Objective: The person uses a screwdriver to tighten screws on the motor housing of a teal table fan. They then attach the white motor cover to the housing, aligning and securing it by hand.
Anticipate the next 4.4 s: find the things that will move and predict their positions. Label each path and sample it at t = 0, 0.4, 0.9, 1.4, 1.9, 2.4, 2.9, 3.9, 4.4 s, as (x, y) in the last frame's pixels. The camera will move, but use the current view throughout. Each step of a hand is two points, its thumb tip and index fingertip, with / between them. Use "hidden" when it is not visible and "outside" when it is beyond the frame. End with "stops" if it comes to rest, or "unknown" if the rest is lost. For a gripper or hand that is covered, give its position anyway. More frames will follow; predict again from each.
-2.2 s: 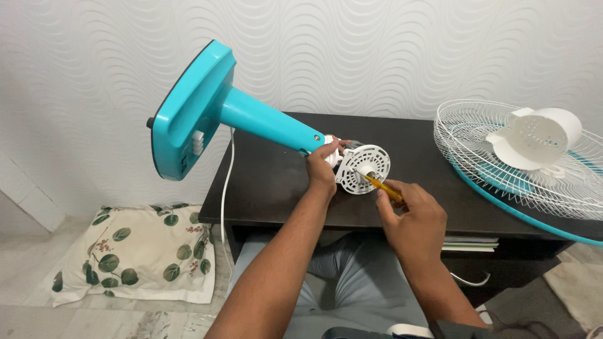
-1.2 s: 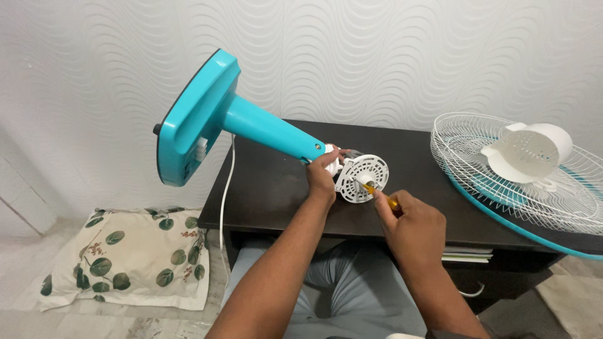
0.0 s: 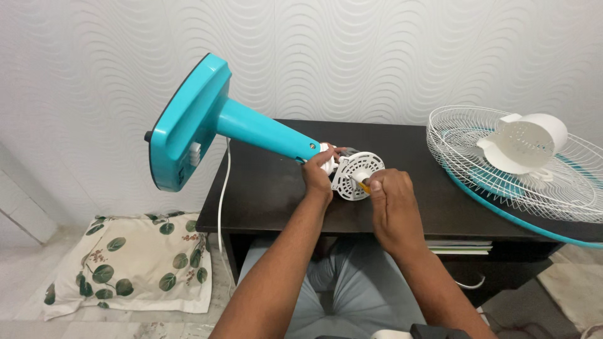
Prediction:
right hand: (374, 181)/(372, 185) (372, 204)/(377, 190) (380, 191)/(382, 187) (380, 186)/(384, 188) (375, 190)/(383, 192) (375, 191)/(389, 207) (385, 195)/(395, 198) (380, 196)/(386, 190) (375, 197)/(381, 188)

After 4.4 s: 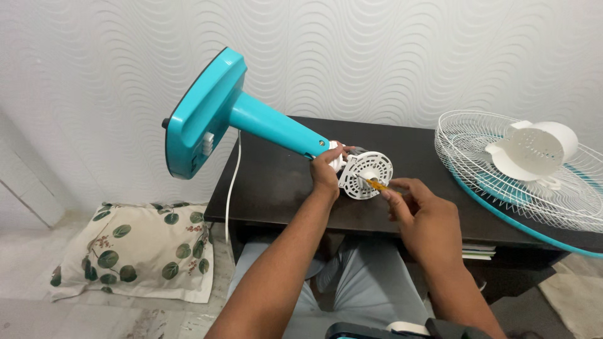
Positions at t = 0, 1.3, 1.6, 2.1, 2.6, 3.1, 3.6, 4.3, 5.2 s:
right hand: (385, 195)/(391, 186) (391, 189)/(400, 193) (387, 193)/(395, 182) (387, 188)/(400, 197) (382, 199)/(390, 186) (375, 194)/(383, 185) (371, 193)/(375, 187) (377, 206)/(375, 194) (382, 201)/(376, 186)

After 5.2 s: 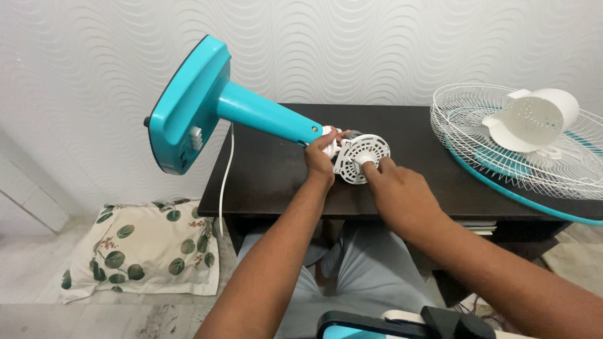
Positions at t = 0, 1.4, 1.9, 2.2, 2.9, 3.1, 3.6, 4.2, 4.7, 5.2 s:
teal table fan body: (246, 108) (243, 111) (244, 112) (245, 112) (245, 110) (250, 107) (292, 97) (298, 104) (302, 109) (304, 109)
yellow-handled screwdriver: hidden hidden (367, 171) (367, 172) (365, 175) (380, 178) (422, 163) (407, 150) stops
left hand: (331, 132)/(336, 130) (330, 131)/(336, 136) (330, 132)/(336, 130) (330, 132)/(336, 130) (331, 134)/(335, 131) (335, 135)/(339, 133) (347, 145)/(358, 145) (346, 143)/(359, 146) (347, 145)/(357, 150) (326, 156)/(307, 152)
right hand: (376, 183)/(369, 168) (374, 180)/(375, 171) (365, 178)/(376, 173) (372, 191)/(370, 177) (367, 184)/(375, 183) (383, 187)/(380, 171) (385, 186)/(401, 155) (376, 187)/(393, 158) (372, 189)/(391, 160) (369, 193)/(395, 159)

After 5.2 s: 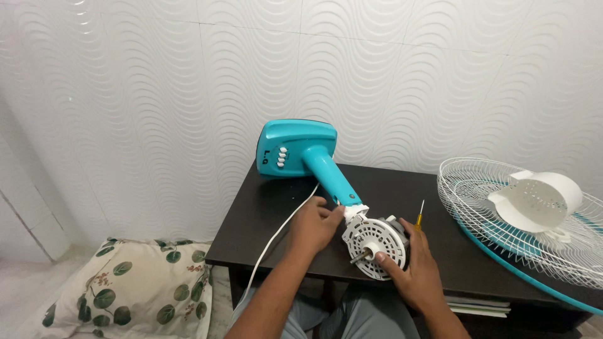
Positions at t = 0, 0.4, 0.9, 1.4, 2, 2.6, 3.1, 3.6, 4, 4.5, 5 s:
teal table fan body: (323, 167) (325, 167) (325, 169) (324, 166) (325, 166) (305, 165) (292, 170) (287, 172) (284, 175) stops
yellow-handled screwdriver: (419, 219) (418, 221) (416, 211) (400, 218) (414, 221) (434, 222) (442, 223) (436, 230) (447, 228) (420, 229) (428, 237)
left hand: (339, 212)/(321, 206) (326, 245)/(298, 223) (433, 301)/(418, 257) outside/(456, 325) (325, 239)/(336, 183) (396, 207)/(366, 202) (399, 208)/(359, 205) (394, 205)/(353, 203) (395, 203)/(356, 205) stops
right hand: (379, 254)/(404, 222) (369, 273)/(403, 222) (366, 249)/(401, 221) (347, 265)/(386, 222) (371, 259)/(406, 218) (400, 239)/(426, 209) (409, 236)/(432, 215) (420, 228)/(430, 225) (473, 222)/(441, 216) (432, 233)/(425, 225) (432, 238)/(427, 235)

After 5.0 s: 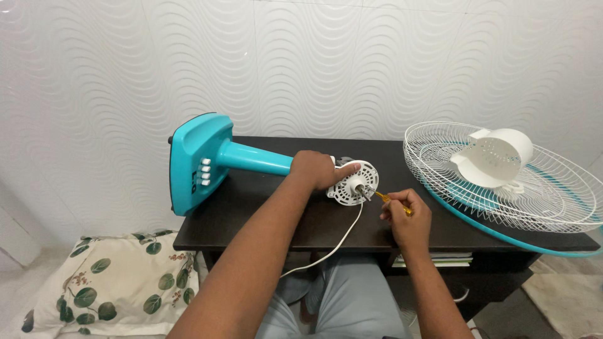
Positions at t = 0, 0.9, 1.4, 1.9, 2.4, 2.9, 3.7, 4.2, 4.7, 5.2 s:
yellow-handled screwdriver: (389, 201) (387, 203) (386, 206) (380, 202) (377, 207) (369, 216) (363, 213) (356, 209) stops
right hand: (393, 201)/(389, 198) (390, 204)/(385, 200) (383, 206)/(383, 198) (379, 205)/(381, 198) (377, 207)/(378, 206) (363, 215)/(364, 206) (360, 211)/(358, 205) (351, 210)/(354, 200) (353, 205)/(355, 194) (354, 205)/(356, 196)

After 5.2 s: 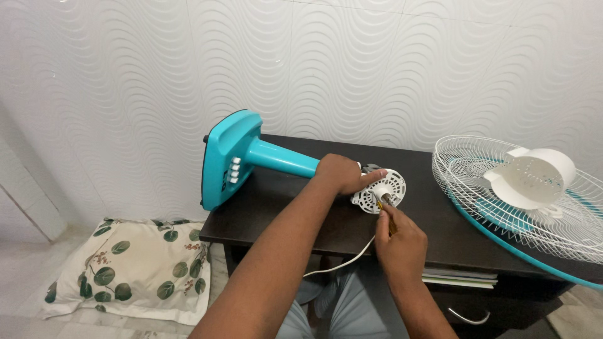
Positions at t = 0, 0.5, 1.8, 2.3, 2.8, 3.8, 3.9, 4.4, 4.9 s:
teal table fan body: (272, 156) (271, 156) (274, 158) (273, 156) (273, 158) (271, 159) (271, 159) (275, 161) (285, 150)
yellow-handled screwdriver: (385, 214) (384, 210) (404, 206) (405, 205) (402, 203) (402, 199) (410, 199) (422, 200) (436, 202)
left hand: (385, 175)/(349, 182) (385, 176)/(350, 182) (386, 177)/(350, 183) (385, 177)/(349, 182) (386, 177)/(350, 182) (385, 179)/(349, 184) (385, 180)/(348, 184) (386, 189)/(346, 190) (390, 189)/(348, 189)
right hand: (383, 213)/(385, 204) (383, 212)/(386, 204) (399, 201)/(402, 191) (400, 202)/(402, 193) (400, 202)/(400, 197) (407, 199)/(400, 202) (419, 204)/(416, 206) (399, 229)/(428, 194) (390, 221)/(400, 178)

